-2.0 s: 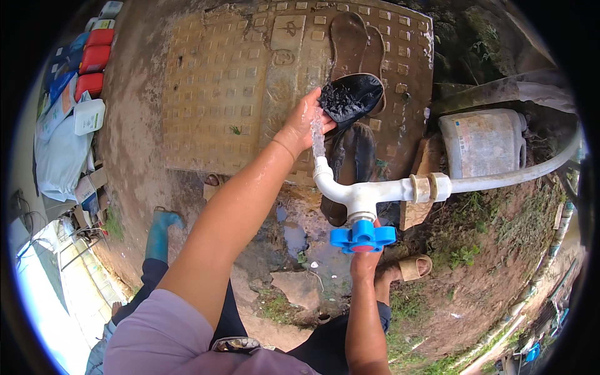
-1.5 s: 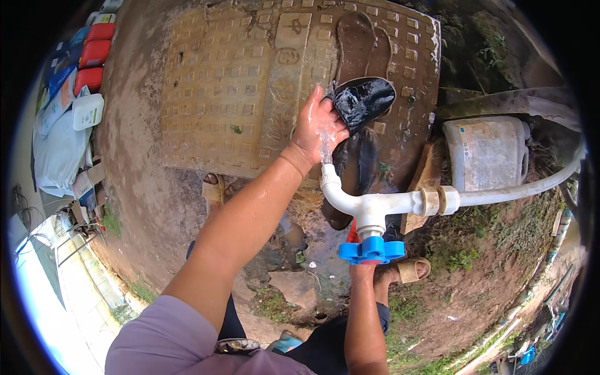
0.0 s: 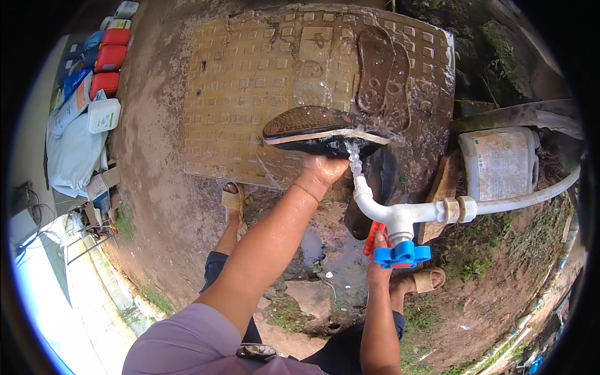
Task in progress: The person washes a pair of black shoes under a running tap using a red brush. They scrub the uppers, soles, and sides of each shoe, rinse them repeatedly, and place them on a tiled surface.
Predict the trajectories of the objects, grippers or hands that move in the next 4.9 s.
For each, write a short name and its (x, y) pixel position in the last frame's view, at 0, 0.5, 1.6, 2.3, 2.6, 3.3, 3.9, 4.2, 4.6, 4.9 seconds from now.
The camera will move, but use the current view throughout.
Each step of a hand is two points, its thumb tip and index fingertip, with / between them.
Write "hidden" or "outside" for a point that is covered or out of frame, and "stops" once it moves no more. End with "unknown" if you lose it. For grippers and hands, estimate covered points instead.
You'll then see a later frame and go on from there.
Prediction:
black slip-on shoe: (323, 134) (372, 148) (372, 142) (344, 155) (344, 149) (364, 137) (344, 139) (287, 103) (213, 106) (190, 112)
red scrub brush: (374, 237) (379, 236) (385, 238) (409, 228) (407, 231) (384, 246) (411, 230) (390, 247) (403, 241) (400, 239)
left hand: (319, 124)/(338, 116) (351, 156)/(353, 154) (380, 161)/(384, 144) (368, 133)/(357, 135) (367, 132)/(348, 131) (357, 178)/(351, 177) (351, 137)/(338, 141) (268, 90)/(293, 80) (189, 107)/(203, 92) (166, 117)/(179, 111)
right hand: (378, 236)/(382, 225) (391, 229)/(394, 217) (401, 229)/(402, 218) (403, 235)/(401, 222) (403, 236)/(401, 223) (402, 230)/(399, 223) (407, 234)/(404, 224) (408, 235)/(406, 223) (406, 242)/(406, 238) (408, 239)/(405, 235)

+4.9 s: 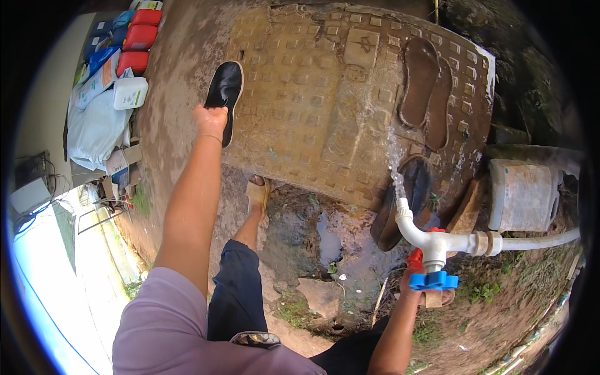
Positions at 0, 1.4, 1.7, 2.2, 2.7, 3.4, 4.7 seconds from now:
black slip-on shoe: (223, 99) (234, 119) stops
black slip-on shoe: (405, 200) (368, 133) (359, 124) (369, 122) (386, 116) (396, 113) (377, 128)
red scrub brush: (419, 253) (389, 245) (384, 128) (399, 106) (369, 126) (380, 111) (365, 156)
left hand: (198, 103)/(212, 98) (359, 164)/(358, 155) (347, 133)/(352, 132) (357, 108)/(378, 116) (351, 108)/(381, 122) (348, 106)/(383, 125) (361, 114)/(383, 133)
right hand: (426, 255)/(424, 249) (383, 244)/(395, 231) (369, 147)/(387, 130) (381, 126)/(399, 110) (363, 127)/(376, 110) (367, 124)/(381, 105) (355, 150)/(376, 132)

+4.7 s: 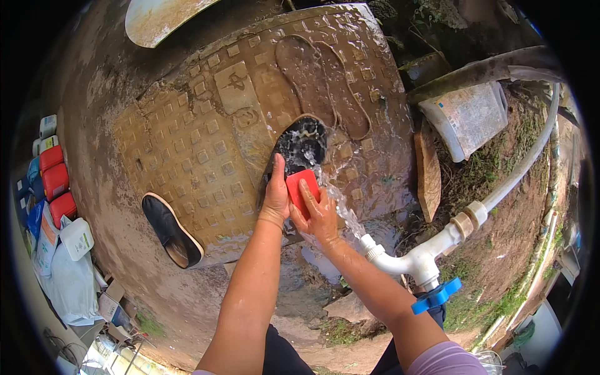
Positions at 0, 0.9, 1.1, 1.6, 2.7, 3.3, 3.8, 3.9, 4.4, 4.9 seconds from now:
black slip-on shoe: (296, 157) (294, 152) (282, 150) (315, 150) (302, 152) (297, 161) (298, 162) (296, 160) (305, 161) (324, 160)
red scrub brush: (303, 190) (333, 173) (307, 143) (335, 163) (331, 148) (318, 188) (330, 126) (326, 181) (323, 221) (357, 209)
left hand: (274, 154)/(305, 154) (284, 152)/(300, 146) (286, 153)/(299, 145) (310, 153)/(320, 164) (290, 154)/(305, 154) (284, 164)/(297, 166) (281, 162)/(299, 160) (282, 162)/(297, 161) (280, 161)/(297, 163) (323, 171)/(318, 187)
right hand: (291, 189)/(298, 161) (318, 175)/(330, 147) (301, 167)/(306, 137) (319, 171)/(320, 140) (317, 172)/(328, 139) (305, 201)/(311, 170) (306, 202)/(320, 175) (307, 203)/(321, 177) (304, 221)/(317, 192) (348, 224)/(355, 200)

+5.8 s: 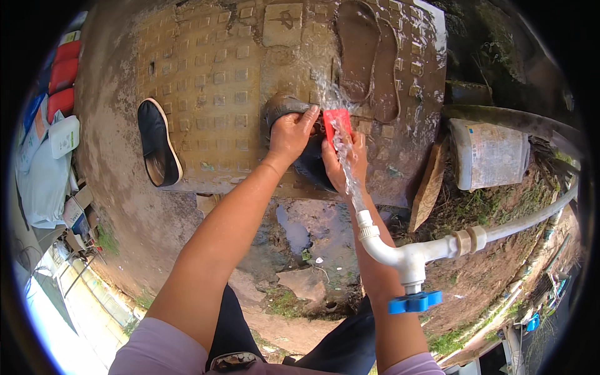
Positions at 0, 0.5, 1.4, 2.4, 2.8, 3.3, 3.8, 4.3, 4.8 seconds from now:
black slip-on shoe: (306, 150) (313, 165) (312, 161) (270, 144) (267, 148) (274, 145) (285, 143) (299, 136) (289, 154)
red scrub brush: (337, 129) (344, 119) (325, 81) (333, 91) (330, 128) (347, 134) (340, 176) (314, 154) (326, 132)
left hand: (312, 106)/(313, 123) (333, 113)/(335, 114) (310, 101)/(323, 116) (311, 116)/(310, 124) (311, 109)/(311, 123) (318, 128)/(312, 141) (317, 125)/(313, 135) (304, 103)/(312, 112) (309, 128)/(309, 131)
right hand: (327, 158)/(338, 141) (330, 149)/(346, 127) (316, 101)/(328, 80) (321, 110)/(338, 90) (324, 152)/(331, 125) (336, 133)/(349, 116) (333, 172)/(344, 152) (310, 154)/(327, 142) (324, 127)/(337, 117)

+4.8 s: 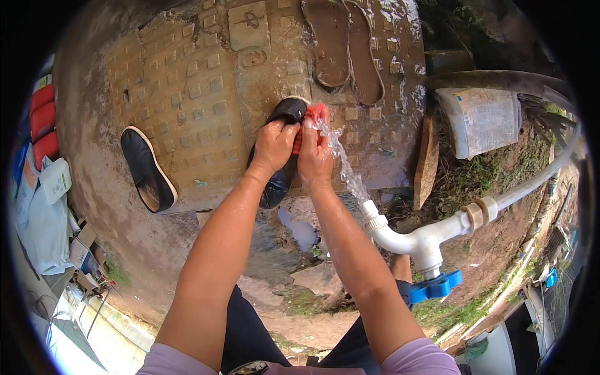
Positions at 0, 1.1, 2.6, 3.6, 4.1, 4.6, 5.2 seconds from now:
black slip-on shoe: (279, 155) (306, 101) (298, 113) (286, 101) (291, 105) stops
red scrub brush: (312, 126) (329, 107) (316, 74) (335, 149) (337, 83) (314, 94) (327, 59)
left hand: (295, 125)/(295, 128) (290, 65)/(303, 68) (285, 68)/(298, 69) (297, 92)/(275, 94) (299, 106)/(308, 117) (279, 93)/(291, 100) (288, 94)/(303, 106)
right hand: (310, 121)/(321, 108) (316, 123)/(329, 98) (302, 104)/(316, 74) (320, 148)/(336, 126) (319, 94)/(336, 74) (299, 101)/(315, 77) (309, 78)/(326, 57)

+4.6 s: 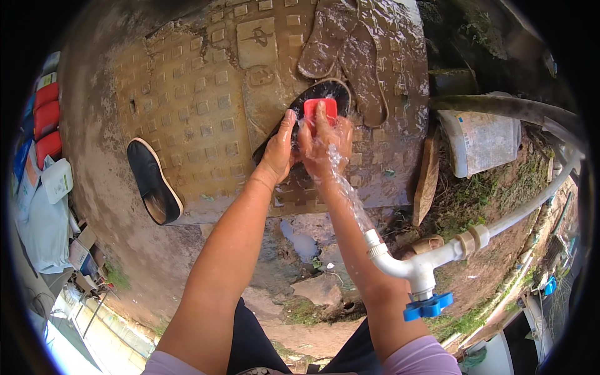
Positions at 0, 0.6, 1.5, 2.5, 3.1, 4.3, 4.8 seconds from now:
black slip-on shoe: (300, 120) (302, 124) (288, 150) (298, 155) (308, 139) stops
red scrub brush: (321, 115) (334, 80) (312, 108) (335, 114) (368, 126) (361, 106) (365, 125)
left hand: (286, 112)/(297, 118) (295, 114)/(308, 125) (313, 161)/(310, 156) (322, 160)/(317, 170) (301, 138)/(308, 151) (296, 115)/(295, 139) (300, 117)/(297, 139)
right hand: (306, 122)/(321, 98) (315, 98)/(333, 78) (306, 128)/(313, 109) (325, 124)/(338, 102) (352, 132)/(365, 118) (346, 125)/(362, 106) (349, 132)/(360, 113)

